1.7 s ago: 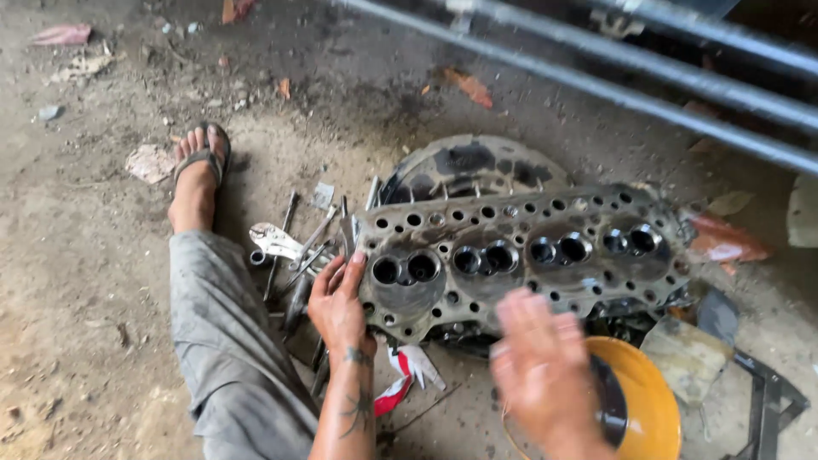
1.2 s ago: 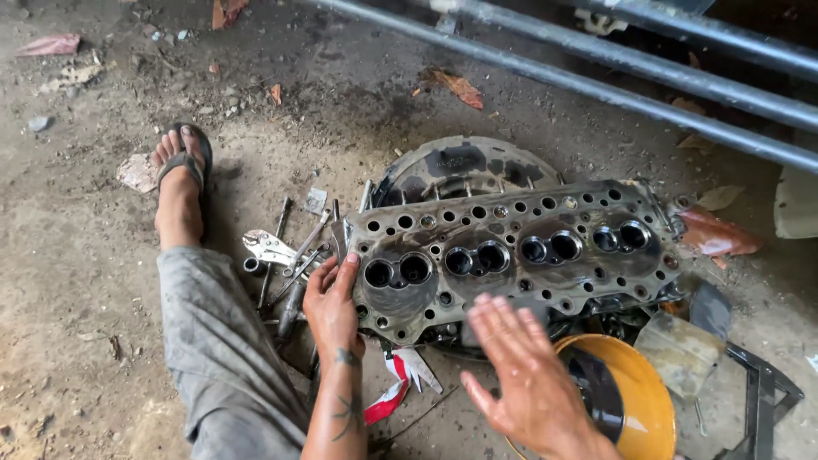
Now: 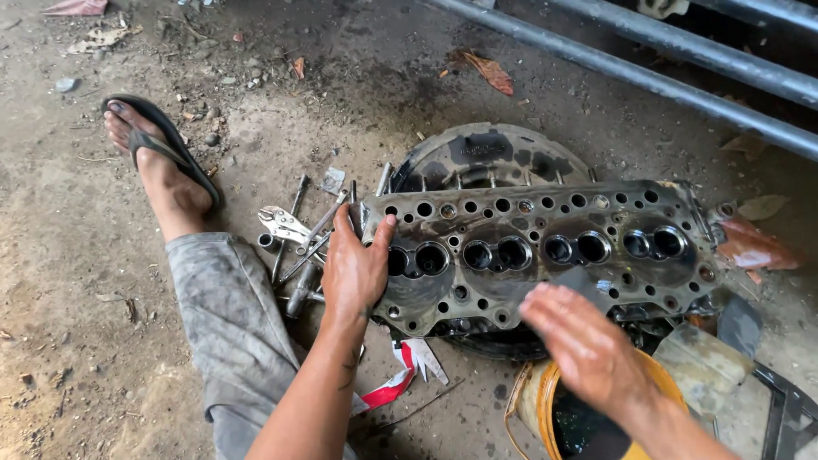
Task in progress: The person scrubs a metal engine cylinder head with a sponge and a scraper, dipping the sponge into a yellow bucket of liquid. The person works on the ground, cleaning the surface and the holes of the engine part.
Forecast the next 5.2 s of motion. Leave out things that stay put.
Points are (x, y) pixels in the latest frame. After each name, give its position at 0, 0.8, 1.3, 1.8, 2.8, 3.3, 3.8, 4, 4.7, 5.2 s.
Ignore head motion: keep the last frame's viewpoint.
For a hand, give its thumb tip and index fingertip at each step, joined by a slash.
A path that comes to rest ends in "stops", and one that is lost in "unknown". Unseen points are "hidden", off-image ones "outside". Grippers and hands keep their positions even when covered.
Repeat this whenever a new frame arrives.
flat gray scraper pad: (573, 289) (547, 300) (537, 303) (548, 286) (501, 293) (494, 287) (498, 278) (510, 282) hidden hidden
right hand: (539, 336)/(518, 313) (552, 339)/(515, 322) (536, 340)/(500, 324) (525, 335)/(497, 307) (479, 335)/(454, 313) (462, 319)/(446, 289) (460, 316)/(446, 285) (475, 323)/(461, 286) (467, 298)/(458, 263) (590, 284)/(621, 255)

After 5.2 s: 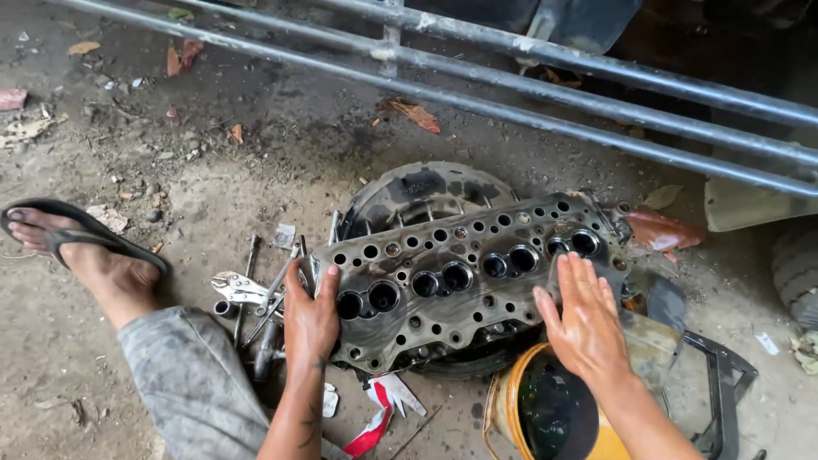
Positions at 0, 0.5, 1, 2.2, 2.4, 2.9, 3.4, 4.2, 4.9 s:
flat gray scraper pad: hidden (518, 300) (515, 270) (504, 271) (514, 255) (603, 247) (603, 230) (431, 237) (470, 222)
left hand: (332, 267)/(299, 260) (333, 269)/(297, 261) (335, 274)/(304, 263) (332, 271)/(303, 261) (334, 271)/(303, 263) (333, 266)/(299, 261) (332, 270)/(302, 262) (310, 275)/(303, 260) (309, 272)/(298, 259)
right hand: (525, 295)/(548, 264) (452, 359)/(478, 290) (466, 342)/(480, 276) (441, 329)/(466, 265) (434, 309)/(472, 255) (518, 247)/(561, 220) (511, 238)/(551, 215) (382, 275)/(401, 236) (428, 253)/(434, 221)

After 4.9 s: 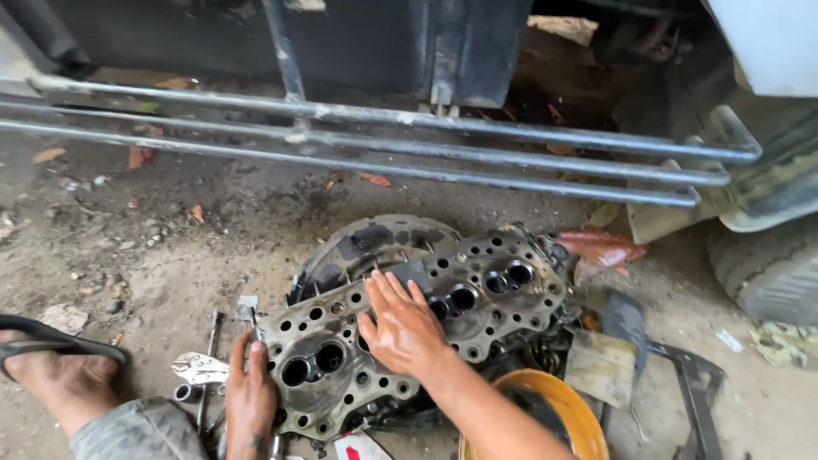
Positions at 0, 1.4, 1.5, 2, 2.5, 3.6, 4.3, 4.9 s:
flat gray scraper pad: (408, 275) (526, 253) (514, 256) (545, 258) (542, 256) (495, 271) (453, 271) (484, 274)
right hand: (368, 310)/(376, 278) (453, 257)/(486, 240) (443, 265)/(479, 247) (462, 253)/(505, 238) (464, 247)/(508, 238) (409, 278)/(454, 253) (398, 293)/(402, 284) (406, 284)/(442, 258)

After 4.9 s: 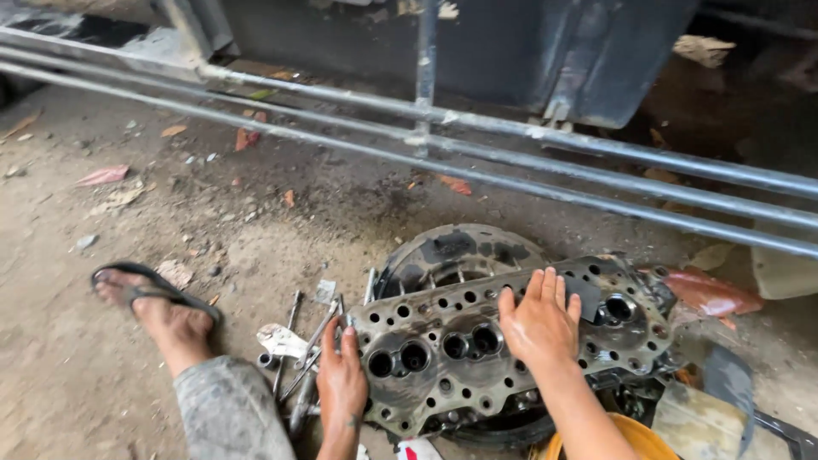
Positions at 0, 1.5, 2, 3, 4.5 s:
flat gray scraper pad: (579, 294) (522, 297) (431, 318) (496, 300) hidden
left hand: (345, 331)/(336, 320) (327, 345)/(338, 344) (338, 347)/(353, 346) (338, 351)/(342, 349) (339, 349)/(342, 352)
right hand: (494, 292)/(531, 270) (494, 337)/(469, 327) (386, 359)/(392, 321) (492, 317)/(504, 276) outside/(572, 452)

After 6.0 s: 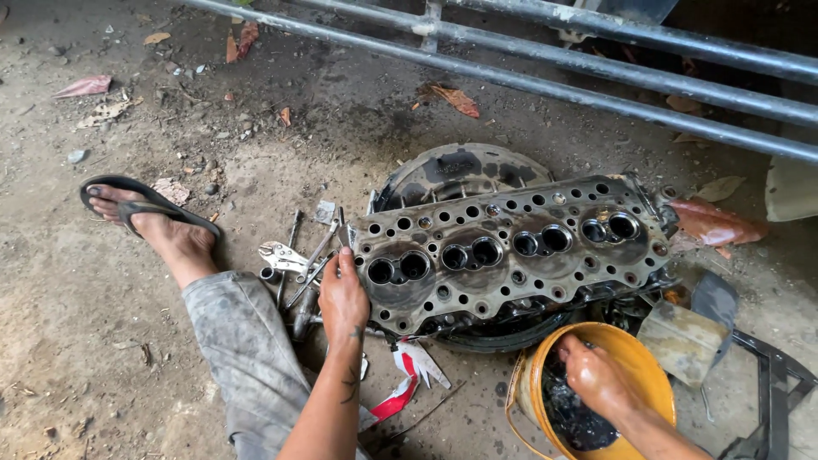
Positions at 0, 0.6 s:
right hand: (574, 359)/(561, 347) (639, 310)/(645, 283)

